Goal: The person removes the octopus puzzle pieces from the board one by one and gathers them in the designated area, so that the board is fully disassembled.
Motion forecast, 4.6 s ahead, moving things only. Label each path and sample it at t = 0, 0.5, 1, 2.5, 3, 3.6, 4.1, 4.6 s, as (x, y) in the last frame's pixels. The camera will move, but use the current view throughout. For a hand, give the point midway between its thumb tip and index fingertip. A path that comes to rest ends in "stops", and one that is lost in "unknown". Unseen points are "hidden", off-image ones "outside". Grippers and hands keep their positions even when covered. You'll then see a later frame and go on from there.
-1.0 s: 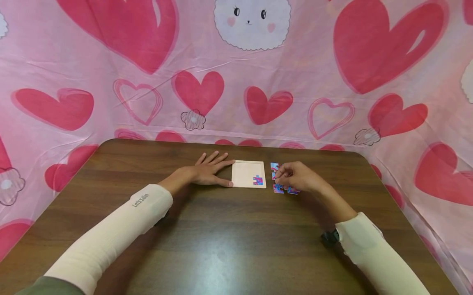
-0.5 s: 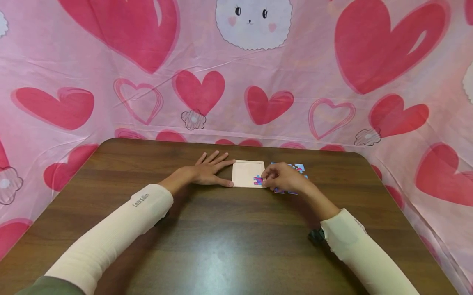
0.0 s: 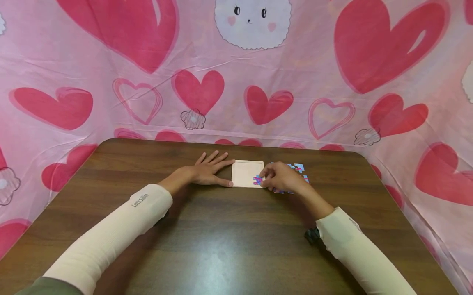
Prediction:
purple and blue puzzle piece: (258, 180) (258, 180) (258, 180) (276, 177) (293, 179) (307, 189) stops
right hand: (261, 183) (260, 183) (261, 183) (280, 176) (297, 178) (310, 186) (311, 189) (313, 189)

